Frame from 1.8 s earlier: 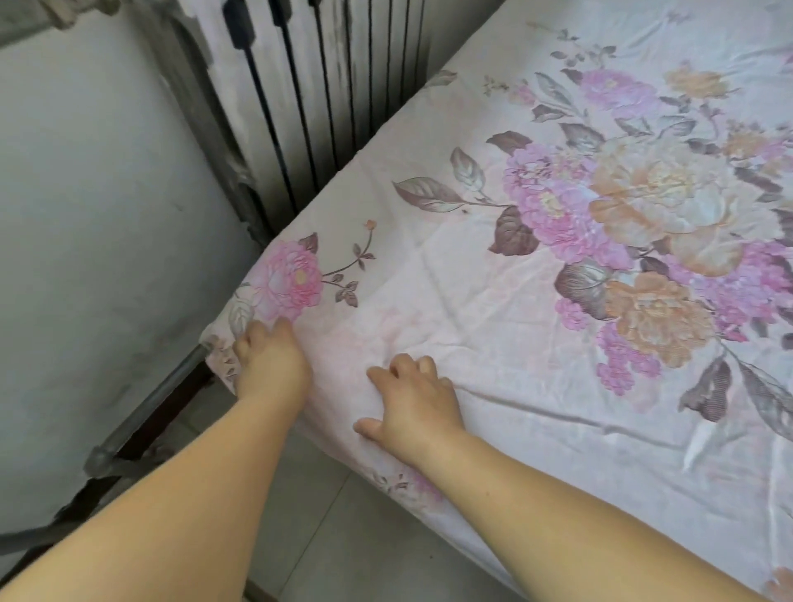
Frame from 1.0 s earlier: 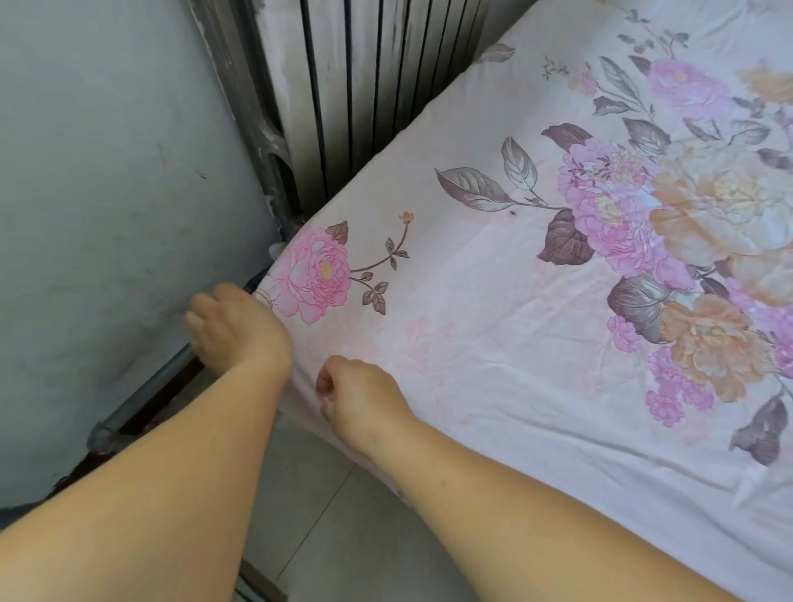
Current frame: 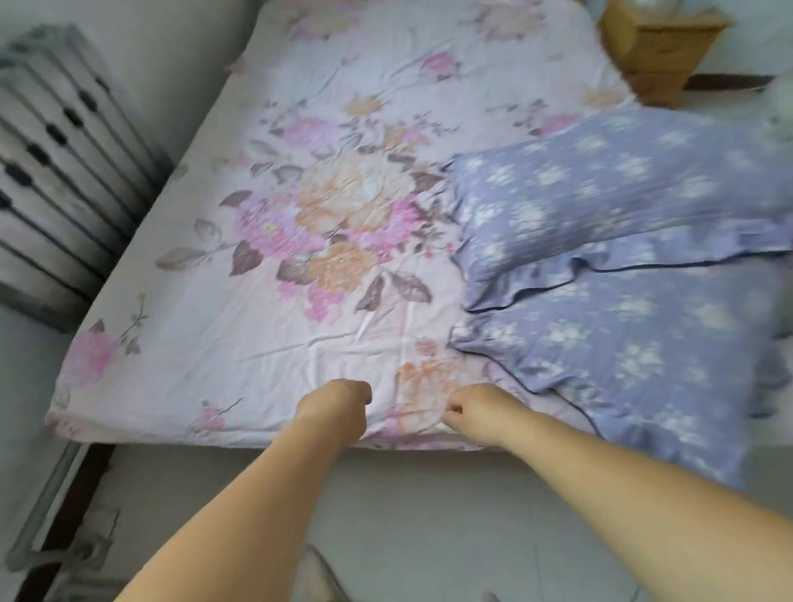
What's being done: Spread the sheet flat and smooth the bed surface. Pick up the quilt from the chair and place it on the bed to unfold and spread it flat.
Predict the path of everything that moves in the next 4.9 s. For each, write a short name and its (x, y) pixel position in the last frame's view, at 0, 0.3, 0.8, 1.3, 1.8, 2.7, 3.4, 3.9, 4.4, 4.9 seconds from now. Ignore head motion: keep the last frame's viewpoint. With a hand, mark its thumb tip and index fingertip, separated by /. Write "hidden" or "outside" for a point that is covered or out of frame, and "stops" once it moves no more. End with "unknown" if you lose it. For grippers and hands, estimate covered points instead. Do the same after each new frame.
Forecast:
left hand: (347, 408)/(366, 396) (580, 327)/(589, 319) outside outside outside outside outside outside outside outside
right hand: (438, 411)/(447, 419) (726, 348)/(712, 361) outside outside outside outside outside outside outside outside

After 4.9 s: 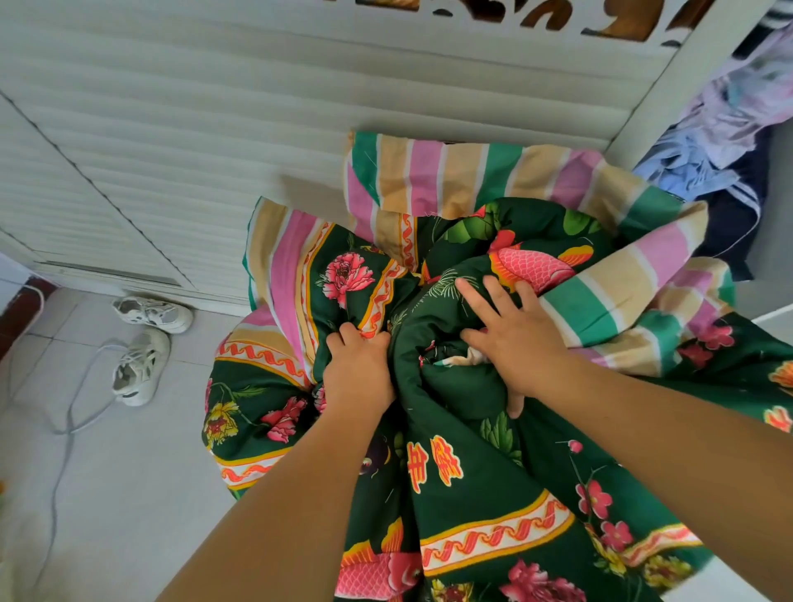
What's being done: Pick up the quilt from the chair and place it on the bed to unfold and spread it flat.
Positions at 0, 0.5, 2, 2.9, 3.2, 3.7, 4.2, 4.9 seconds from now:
green quilt with fish and flower print: (458, 385) (453, 385) (470, 451) hidden hidden hidden hidden hidden
left hand: (391, 370)/(380, 342) (398, 387)/(382, 346) (431, 538)/(400, 527) unknown
right hand: (510, 415)/(460, 329) (509, 411)/(456, 331) outside/(595, 523) unknown

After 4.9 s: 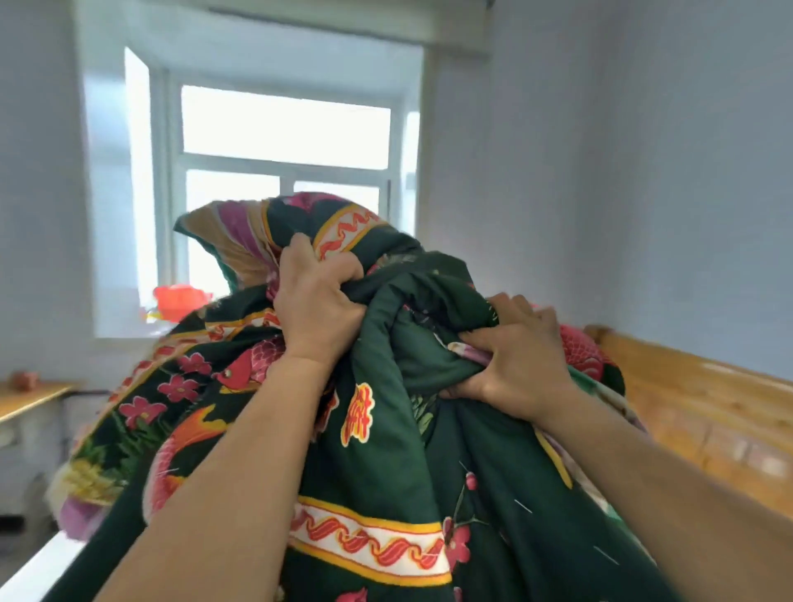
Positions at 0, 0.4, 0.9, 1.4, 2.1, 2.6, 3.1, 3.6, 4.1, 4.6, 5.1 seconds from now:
green quilt with fish and flower print: (396, 410) outside outside outside outside outside outside outside outside outside outside
left hand: (376, 287)/(360, 284) (336, 579)/(333, 547) outside/(402, 601) outside outside outside outside (463, 545)/(453, 503) (463, 528)/(446, 528) (411, 484)/(392, 497) (485, 508)/(474, 494)
right hand: (432, 388)/(450, 355) (443, 579)/(442, 565) outside/(470, 599) outside outside outside outside outside (561, 576)/(553, 575) (555, 552)/(543, 550) (571, 543)/(565, 545)

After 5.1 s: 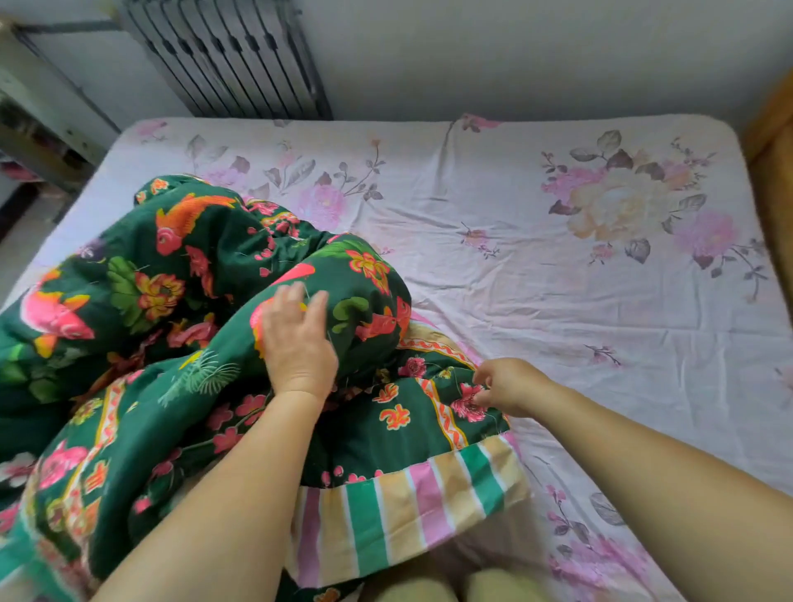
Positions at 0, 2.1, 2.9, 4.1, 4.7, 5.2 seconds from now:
green quilt with fish and flower print: (248, 372) (330, 313) (350, 323) (407, 258) (385, 293) (368, 318)
left hand: (310, 337)/(319, 301) (290, 244)/(288, 248) (357, 328)/(336, 303) (315, 173)/(297, 170) (425, 304)/(412, 265) (378, 364)/(370, 354)
right hand: (473, 398)/(476, 384) (503, 215)/(500, 201) (436, 349)/(419, 301) (661, 141)/(657, 111) (518, 347)/(517, 348) (433, 430)/(443, 402)

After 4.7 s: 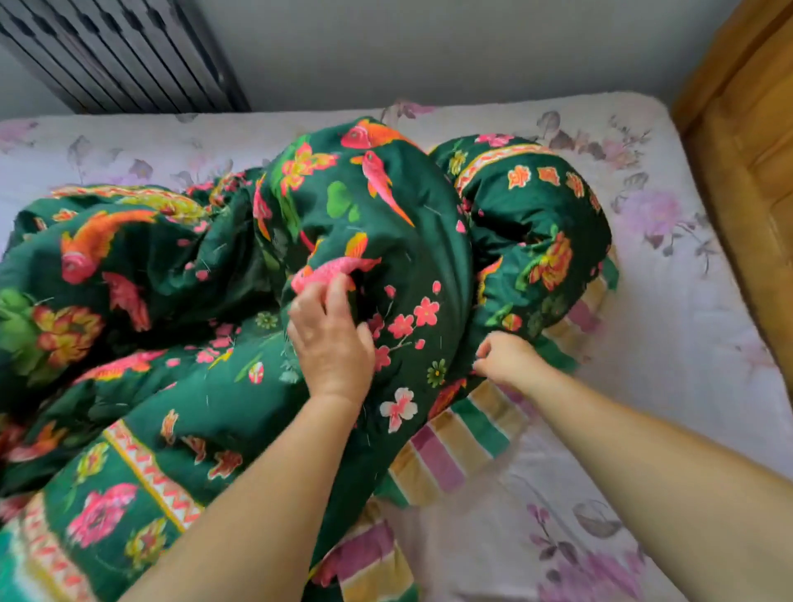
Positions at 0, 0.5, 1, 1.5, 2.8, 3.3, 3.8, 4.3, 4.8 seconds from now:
green quilt with fish and flower print: (322, 310) (303, 346) (283, 367) (310, 351) (445, 304) (461, 271) (446, 259) (433, 229) (446, 208)
left hand: (365, 327)/(342, 280) (318, 401)/(309, 389) (227, 342)/(221, 335) (260, 357)/(256, 349) (498, 273)/(468, 193) (454, 298)/(450, 253) (439, 273)/(417, 276) (517, 206)/(503, 156) (512, 214)/(503, 168)
right hand: (481, 363)/(480, 363) (393, 472)/(403, 432) (342, 476)/(338, 416) (446, 367)/(429, 350) (578, 299)/(583, 227) (539, 265)/(518, 241) (517, 256)/(511, 244) (535, 263)/(518, 248) (528, 246)/(524, 250)

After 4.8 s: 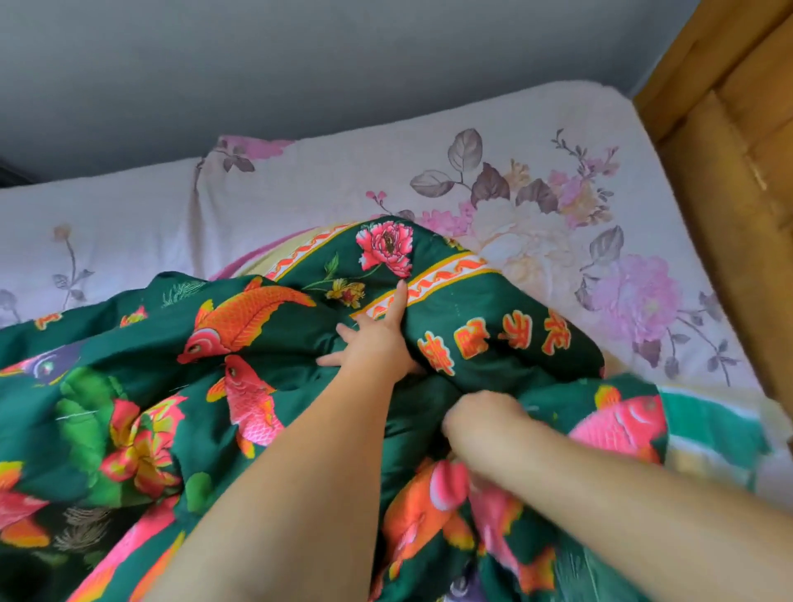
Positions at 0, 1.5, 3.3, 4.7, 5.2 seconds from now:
green quilt with fish and flower print: (310, 385) (444, 372) (508, 228) (380, 250) (379, 214)
left hand: (428, 364)/(401, 277) (391, 273)/(390, 228) (426, 121)/(392, 108) (263, 207)/(237, 189) (243, 58)/(236, 49)
right hand: (460, 450)/(457, 432) (516, 350)/(514, 316) (614, 154)/(612, 115) (441, 187)/(436, 172) (443, 186)/(439, 170)

